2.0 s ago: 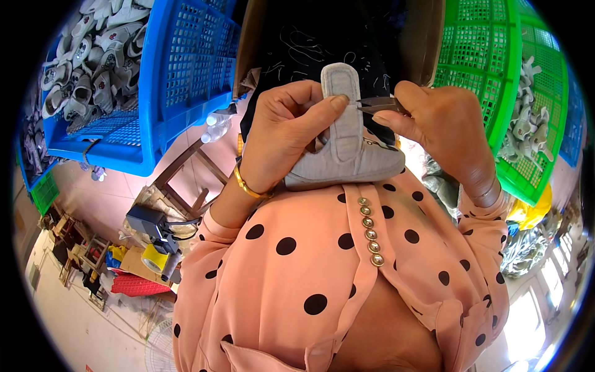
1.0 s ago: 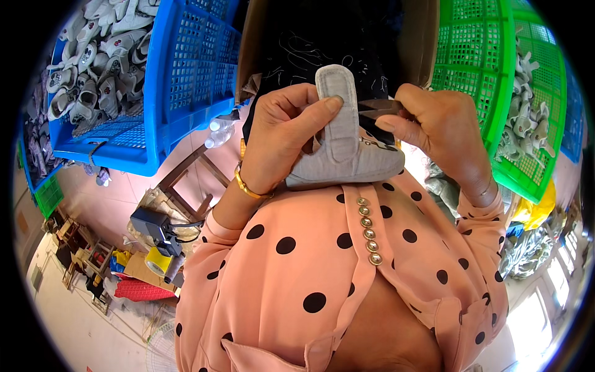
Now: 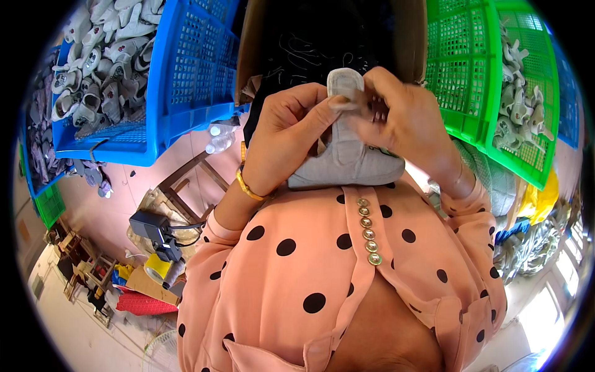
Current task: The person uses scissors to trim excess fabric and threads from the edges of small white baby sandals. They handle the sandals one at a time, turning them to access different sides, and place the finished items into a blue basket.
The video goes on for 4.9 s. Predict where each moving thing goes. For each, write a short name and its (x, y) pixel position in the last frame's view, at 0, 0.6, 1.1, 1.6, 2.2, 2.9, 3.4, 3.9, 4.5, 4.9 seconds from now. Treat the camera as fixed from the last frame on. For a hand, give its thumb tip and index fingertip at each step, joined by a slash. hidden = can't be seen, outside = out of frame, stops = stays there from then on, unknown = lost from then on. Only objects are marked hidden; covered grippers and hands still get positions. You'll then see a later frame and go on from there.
light gray baby shoe with tractor print: (347, 158) (377, 106) (355, 94) (368, 102) (349, 126) (351, 133) (348, 133) (350, 129) (337, 137) (334, 153)
small metal thread snips: (364, 105) (410, 90) (405, 87) (415, 112) (391, 61) (382, 87) (387, 72) (391, 66) (372, 100) (367, 110)
left hand: (342, 98)/(343, 118) (377, 114)/(379, 100) (363, 129)/(372, 118) (376, 111)/(378, 91) (353, 85)/(354, 85) (351, 86)/(353, 87) (349, 93)/(351, 94) (336, 81)/(349, 82) (340, 101)/(339, 110) (340, 114)/(341, 119)
right hand: (353, 114)/(370, 90) (408, 103)/(394, 111) (396, 90)/(392, 76) (392, 114)/(387, 92) (377, 69)/(375, 69) (373, 100)/(404, 99) (381, 86)/(388, 92) (373, 76)/(369, 82) (354, 114)/(361, 109) (347, 123)/(351, 124)

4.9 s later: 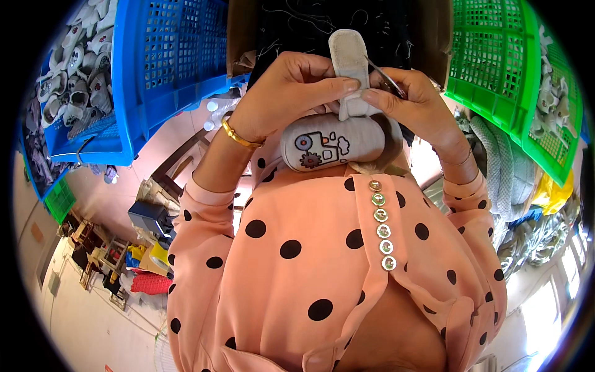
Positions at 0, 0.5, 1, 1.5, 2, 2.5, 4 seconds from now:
small metal thread snips: (389, 81) (371, 100) (368, 103) (389, 64) (385, 81) (385, 85) (380, 103)
left hand: (353, 86)/(355, 92) (344, 75)/(343, 93) (348, 79)/(345, 100) (349, 81)/(352, 100) (344, 104)/(332, 105) (338, 110)/(336, 104) (335, 88)/(338, 89)
right hand: (362, 97)/(367, 98) (369, 118)/(402, 105) (370, 119)/(406, 109) (383, 88)/(403, 84) (365, 99)/(366, 96) (364, 101)/(374, 101) (367, 113)/(405, 108)

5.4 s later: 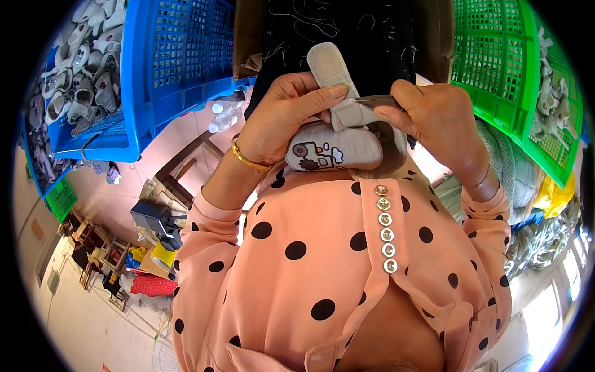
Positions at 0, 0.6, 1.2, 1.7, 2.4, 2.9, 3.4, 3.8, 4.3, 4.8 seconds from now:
light gray baby shoe with tractor print: (346, 141) (350, 144) (359, 93) (368, 88) (356, 96) (350, 98) (348, 102) (350, 103) (367, 105) (367, 108)
small metal thread snips: (379, 101) (369, 116) (412, 80) (397, 69) (396, 53) (389, 54) (390, 60) (393, 75) (402, 68) (396, 71)
left hand: (337, 88)/(346, 92) (346, 83)/(355, 94) (327, 59)/(324, 78) (364, 122)/(365, 101) (356, 68)/(364, 57) (356, 65)/(358, 59) (360, 73)/(361, 69) (360, 74)/(362, 69) (367, 75)/(368, 72) (369, 77)/(369, 75)
right hand: (378, 115)/(409, 106) (362, 117)/(355, 90) (398, 86)/(406, 69) (398, 80)/(402, 60) (396, 66)/(401, 68) (389, 66)/(396, 67) (384, 69)/(398, 67) (399, 83)/(421, 77) (425, 80)/(419, 77) (422, 82)/(417, 82)

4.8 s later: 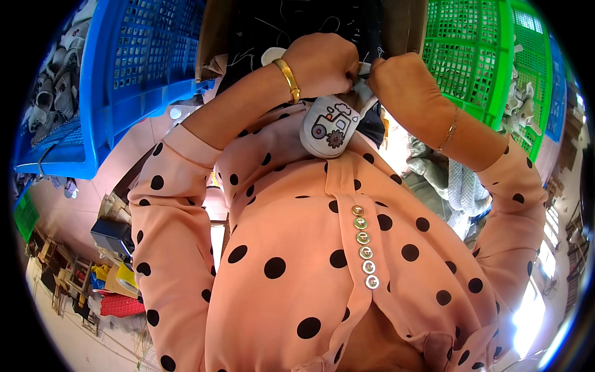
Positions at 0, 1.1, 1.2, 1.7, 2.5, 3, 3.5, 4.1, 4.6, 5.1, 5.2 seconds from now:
light gray baby shoe with tractor print: (337, 113) (345, 72) (346, 72) (328, 135) (325, 139) (325, 140) (327, 139) (330, 134) (330, 135) (319, 114) (318, 113)
small metal thread snips: (366, 76) (396, 60) (395, 59) (362, 94) (345, 101) (346, 102) (348, 99) (364, 70) (363, 97) (347, 81) (347, 86)
left hand: (341, 82)/(341, 80) (311, 86)/(298, 46) (310, 79)/(302, 39) (320, 101)/(320, 100) (310, 101)/(316, 100) (306, 103)/(314, 99) (312, 106)/(319, 102) (315, 103)/(320, 100) (321, 98)/(330, 98) (310, 84)/(302, 78) (309, 84)/(300, 79)
right hand: (392, 88)/(387, 87) (369, 60)/(375, 61) (369, 60)/(375, 63) (344, 100)/(349, 92) (337, 114)/(369, 104) (338, 115)/(369, 105) (345, 105)/(362, 104) (361, 80)/(369, 71) (347, 109)/(360, 101) (329, 85)/(339, 79) (340, 99)/(362, 84)

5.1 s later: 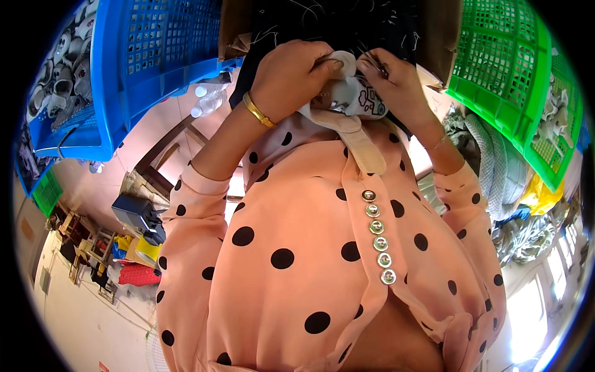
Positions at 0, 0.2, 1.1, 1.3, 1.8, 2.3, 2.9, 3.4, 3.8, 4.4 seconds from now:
small metal thread snips: (377, 64) (377, 70) (347, 75) (346, 75) (351, 74) (360, 54) (360, 49) (364, 52) (363, 52) (356, 51)
left hand: (336, 65)/(329, 58) (336, 65)/(326, 59) (331, 63)/(326, 56) (330, 65)/(326, 57) (328, 68)/(325, 58) (312, 71)/(320, 54) (332, 84)/(336, 69) (285, 37)/(268, 16) (320, 71)/(319, 56) (329, 82)/(325, 73)
right hand: (357, 67)/(369, 61) (369, 82)/(393, 68) (359, 78)/(371, 66) (361, 77)/(370, 69) (374, 84)/(371, 70) (345, 68)/(356, 67) (346, 62)/(350, 72) (346, 66)/(354, 71) (345, 60)/(352, 66) (339, 56)/(351, 64)

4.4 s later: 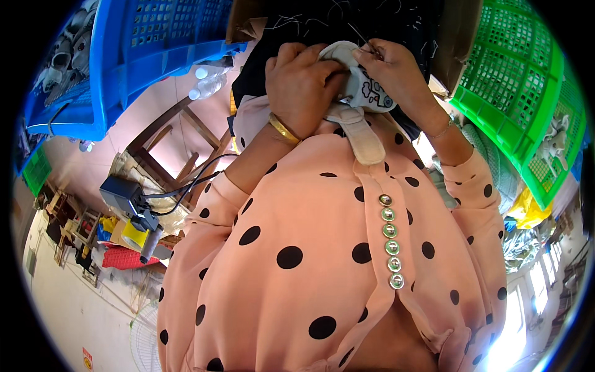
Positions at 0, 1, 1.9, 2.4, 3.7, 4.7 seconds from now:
light gray baby shoe with tractor print: (355, 88) (351, 93) (361, 98) (355, 93) (349, 93) outside
small metal thread snips: (372, 49) (377, 57) (388, 51) (386, 59) (369, 57) (524, 61)
left hand: (340, 77)/(338, 68) (327, 66)/(329, 41) (351, 85)/(352, 70) (350, 69)/(345, 69) (339, 68)/(342, 50) outside
right hand: (354, 53)/(364, 62) (356, 65)/(368, 71) (367, 54)/(370, 62) (378, 68)/(396, 69) (353, 69)/(363, 71) (481, 47)/(489, 4)

